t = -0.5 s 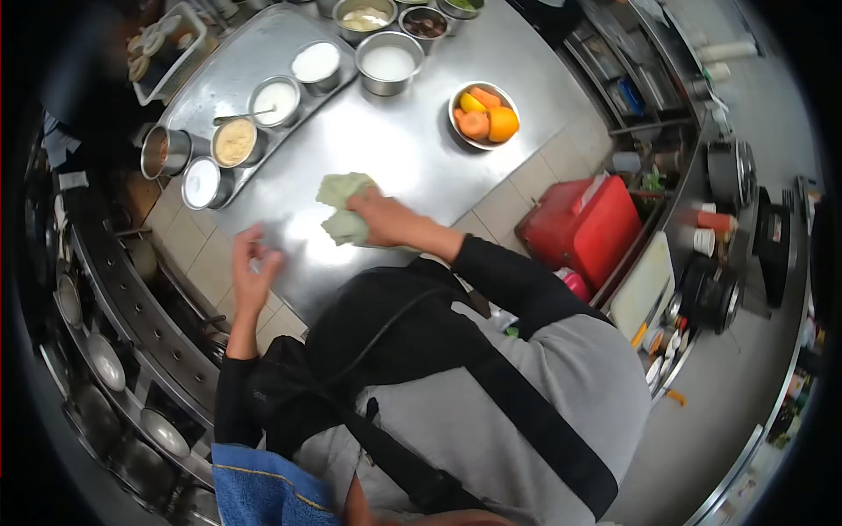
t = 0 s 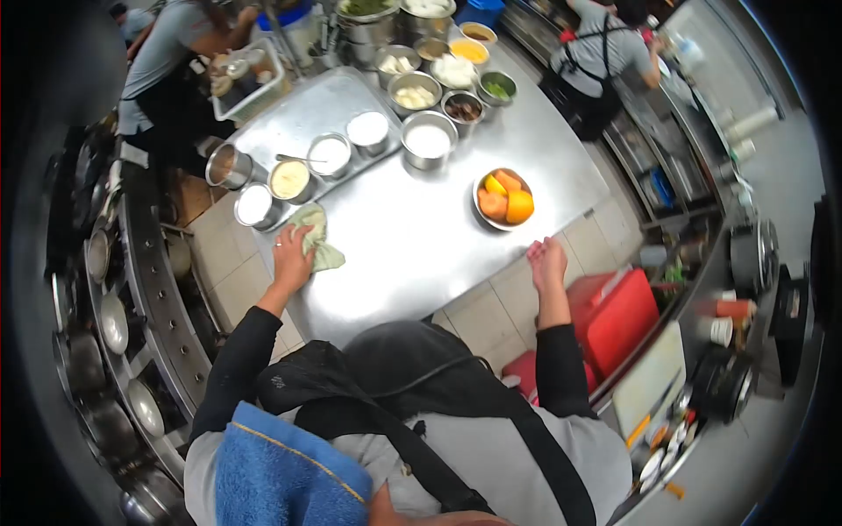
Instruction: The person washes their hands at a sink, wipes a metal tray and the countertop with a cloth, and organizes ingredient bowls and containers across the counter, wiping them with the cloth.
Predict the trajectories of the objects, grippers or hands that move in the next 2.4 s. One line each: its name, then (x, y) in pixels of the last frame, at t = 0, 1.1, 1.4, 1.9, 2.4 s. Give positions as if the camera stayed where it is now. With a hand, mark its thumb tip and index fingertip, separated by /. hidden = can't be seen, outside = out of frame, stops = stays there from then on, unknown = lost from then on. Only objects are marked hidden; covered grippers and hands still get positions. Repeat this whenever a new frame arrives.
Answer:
light green cloth: (316, 237) (405, 246) (414, 266) (450, 237) (451, 282)
shallow metal dish with white inside: (651, 467) (651, 467) (650, 465) (663, 469) (532, 324)
left hand: (312, 250)/(308, 228) (408, 251)/(391, 231) (417, 279)/(402, 256) (448, 263)/(457, 242) (436, 313)/(447, 304)
right hand: (548, 236)/(543, 237) (646, 466)/(642, 461) (643, 465)/(641, 460) (650, 461)/(649, 458) (560, 341)/(553, 328)

